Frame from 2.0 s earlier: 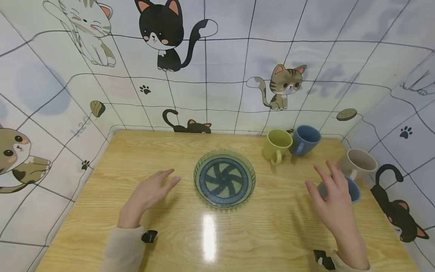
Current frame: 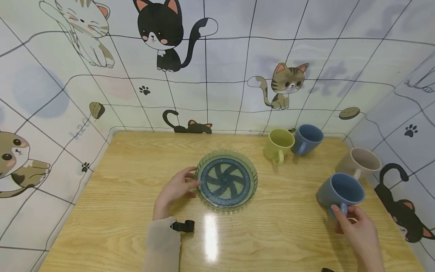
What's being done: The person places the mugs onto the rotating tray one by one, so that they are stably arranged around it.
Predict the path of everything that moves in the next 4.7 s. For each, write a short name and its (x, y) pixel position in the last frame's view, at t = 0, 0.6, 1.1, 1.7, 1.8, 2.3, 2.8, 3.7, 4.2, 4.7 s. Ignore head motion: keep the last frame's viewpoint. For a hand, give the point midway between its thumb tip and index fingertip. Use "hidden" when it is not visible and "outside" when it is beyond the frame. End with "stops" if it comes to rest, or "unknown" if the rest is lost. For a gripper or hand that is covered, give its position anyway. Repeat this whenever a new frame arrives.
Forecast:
blue mug: (341, 193) (333, 191) (303, 176) (261, 156) (256, 154) (237, 147) (232, 148) (228, 153) stops
right hand: (339, 210) (338, 211) (315, 197) (278, 171) (274, 168) (256, 154) (250, 153) (245, 155) stops

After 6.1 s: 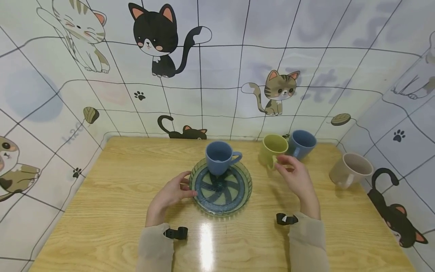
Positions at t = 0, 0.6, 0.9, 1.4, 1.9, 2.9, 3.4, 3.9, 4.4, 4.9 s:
yellow-green mug: (273, 150) (273, 150) (273, 150) (274, 151) (275, 151) (270, 151) (262, 149) (255, 152) (248, 156) (243, 159)
right hand: (279, 162) (280, 168) (274, 168) (274, 166) (276, 165) (276, 166) (271, 166) (268, 171) (263, 174) (259, 175)

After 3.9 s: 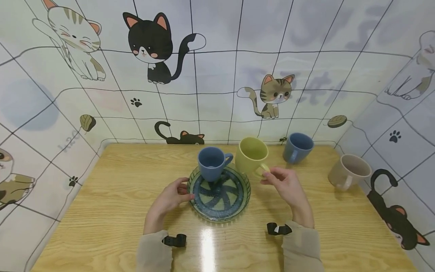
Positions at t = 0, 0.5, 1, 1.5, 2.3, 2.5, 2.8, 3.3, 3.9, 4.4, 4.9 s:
yellow-green mug: (251, 156) (245, 160) (241, 163) (238, 167) (236, 169) stops
right hand: (266, 174) (261, 178) (257, 179) (255, 180) (254, 181) (254, 181) (253, 181) (253, 181) (252, 179) (256, 175) (278, 168)

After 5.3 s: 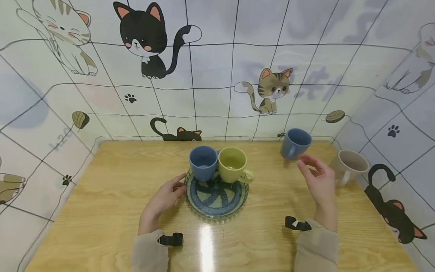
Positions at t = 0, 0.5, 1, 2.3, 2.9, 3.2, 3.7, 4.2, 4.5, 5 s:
beige mug: (349, 167) (349, 167) (349, 167) (348, 168) (347, 167) (344, 168) (340, 164) (318, 162) (302, 163) (276, 166)
right hand: (303, 160) (325, 161) (355, 167) (343, 177) (341, 176) (344, 176) (345, 178) (329, 184) (314, 188) (288, 190)

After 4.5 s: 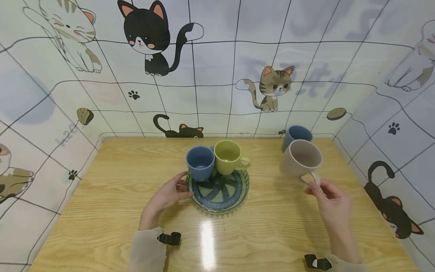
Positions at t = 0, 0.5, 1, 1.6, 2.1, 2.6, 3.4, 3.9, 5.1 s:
beige mug: (301, 159) (275, 162) (255, 165) (247, 166) (245, 165) (241, 168) (237, 166) stops
right hand: (314, 184) (287, 186) (266, 188) (251, 186) (248, 186) (245, 187) (247, 183) (250, 180) (268, 166)

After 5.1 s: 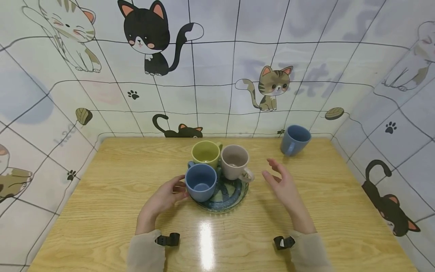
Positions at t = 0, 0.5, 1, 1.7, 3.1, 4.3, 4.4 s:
blue mug: (295, 141) (295, 141) (295, 141) (296, 140) (298, 145) (294, 156) (291, 158)
right hand: (267, 165) (288, 154) (299, 151) (291, 149) (298, 151) (293, 173) (291, 176)

